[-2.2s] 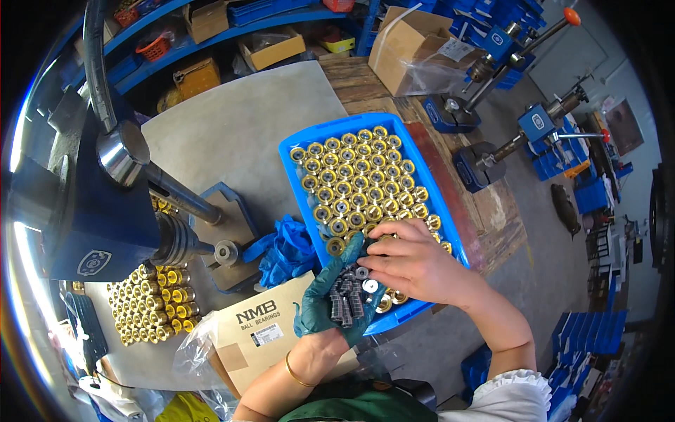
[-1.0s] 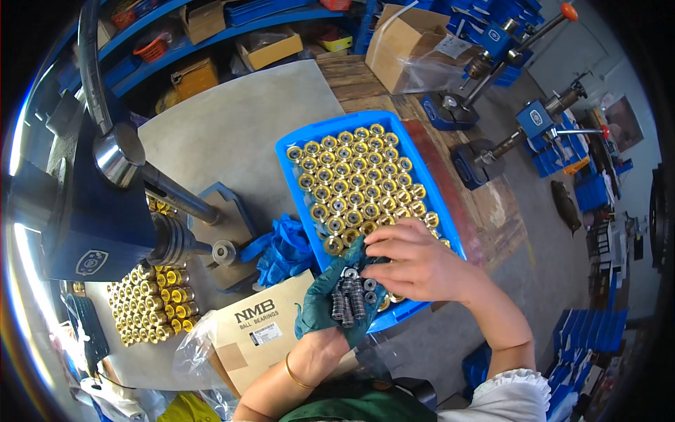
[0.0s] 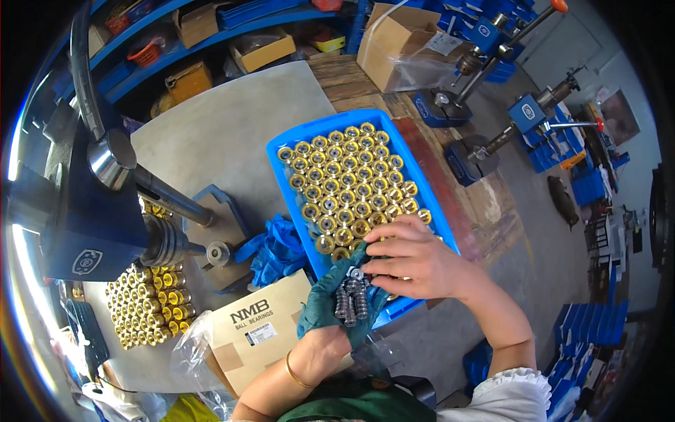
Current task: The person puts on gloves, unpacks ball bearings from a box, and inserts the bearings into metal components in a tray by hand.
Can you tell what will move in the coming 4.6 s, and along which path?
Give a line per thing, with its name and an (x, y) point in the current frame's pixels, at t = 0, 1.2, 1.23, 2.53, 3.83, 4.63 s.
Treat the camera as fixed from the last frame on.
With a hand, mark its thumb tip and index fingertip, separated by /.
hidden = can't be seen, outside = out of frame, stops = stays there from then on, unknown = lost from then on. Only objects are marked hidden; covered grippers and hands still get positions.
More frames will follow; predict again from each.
handful of small steel ball bearings: (352, 296) (359, 293) (359, 293) (361, 297) (326, 306) (327, 314)
left hand: (343, 267)/(362, 249) (353, 262)/(368, 242) (353, 261)/(368, 242) (359, 264)/(371, 245) (315, 273)/(336, 252) (312, 284)/(335, 268)
right hand: (380, 278)/(372, 266) (404, 208)/(405, 195) (404, 205)/(405, 193) (420, 201)/(421, 194) (359, 243)/(351, 234) (347, 281)/(341, 270)

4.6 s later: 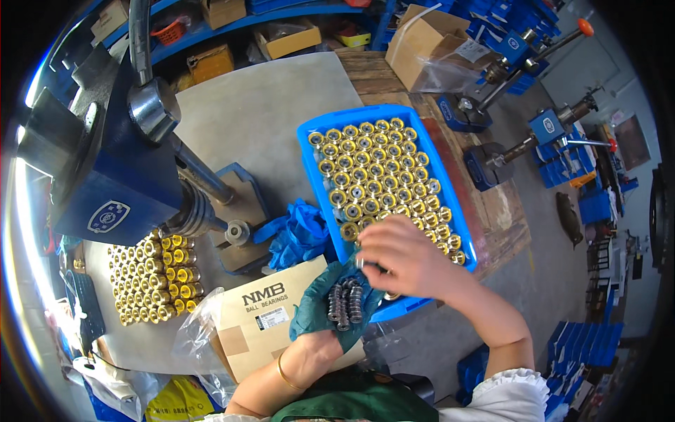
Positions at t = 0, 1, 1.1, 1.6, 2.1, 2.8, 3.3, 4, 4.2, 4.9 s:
handful of small steel ball bearings: (345, 302) (339, 289) (340, 290) (349, 288) (350, 284) (361, 288) (362, 292) (364, 290) stops
small steel ball bearing: (360, 263) (386, 223) stops
small steel ball bearing: hidden hidden hidden hidden hidden hidden (376, 278) (404, 216) (408, 218) hidden
left hand: (333, 270)/(357, 256) (324, 255)/(348, 232) (326, 255)/(352, 232) (336, 256)/(363, 233) (338, 251)/(365, 226) (344, 255)/(376, 234) (346, 257)/(377, 241) (356, 255)/(373, 244) (360, 252)/(380, 240) (367, 257)/(387, 242)
right hand: (368, 270)/(365, 258) (393, 232)/(394, 221) (392, 226)/(394, 216) (379, 305)/(370, 295) (377, 296)/(371, 282) (390, 275)/(387, 262) (390, 290)/(383, 275) (413, 221)/(413, 214) (413, 228)/(414, 220) (425, 218)/(427, 209)

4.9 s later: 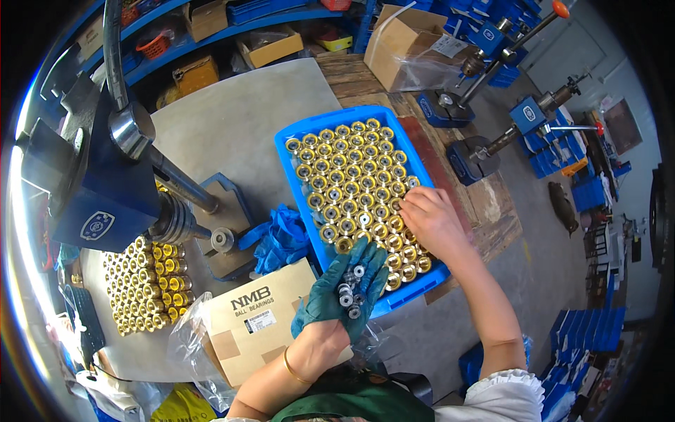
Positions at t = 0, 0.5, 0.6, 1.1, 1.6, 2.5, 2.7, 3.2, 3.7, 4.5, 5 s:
handful of small steel ball bearings: (350, 290) (356, 295) (357, 295) (358, 293) (355, 301) (353, 308) (355, 311) (352, 306) (350, 312) stops
left hand: (345, 257)/(366, 242) (343, 265)/(365, 254) (344, 267)/(364, 255) (352, 261)/(370, 245) (347, 276)/(363, 260) (343, 281)/(358, 270) (347, 281)/(362, 268) (341, 278)/(360, 265) (341, 285)/(360, 273) (332, 288)/(347, 277) (336, 284)/(358, 271)
right hand: (404, 215)/(405, 206) (376, 281)/(368, 268) (377, 279)/(370, 267) (418, 211)/(418, 201) (381, 288)/(369, 275) (370, 293)/(364, 275) (374, 298)/(369, 283) (377, 300)/(376, 290) (371, 272)/(369, 262) (359, 297)/(358, 284) (375, 266)/(365, 261)

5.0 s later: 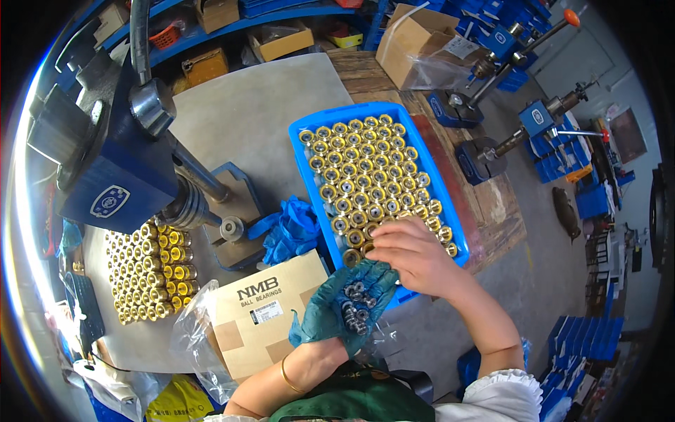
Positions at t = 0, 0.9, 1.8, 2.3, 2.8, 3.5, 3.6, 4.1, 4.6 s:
handful of small steel ball bearings: (356, 307) (370, 291) (372, 294) (378, 294) (375, 293) (373, 295) (371, 294) (374, 288) (373, 307)
left hand: (347, 275)/(368, 264) (364, 263)/(382, 252) (360, 263)/(387, 249) (367, 268)/(390, 258) (364, 260)/(390, 255) (359, 263)/(382, 259) (358, 262)/(382, 258) (367, 269)/(388, 256) (369, 292)/(389, 281)
right hand: (385, 259)/(375, 254) (409, 235)/(414, 226) (404, 276)/(398, 263) (401, 286)/(398, 275) (425, 221)/(426, 213) (435, 219)/(441, 212) (437, 213)/(442, 205) (400, 278)/(398, 267) (400, 267)/(400, 256)

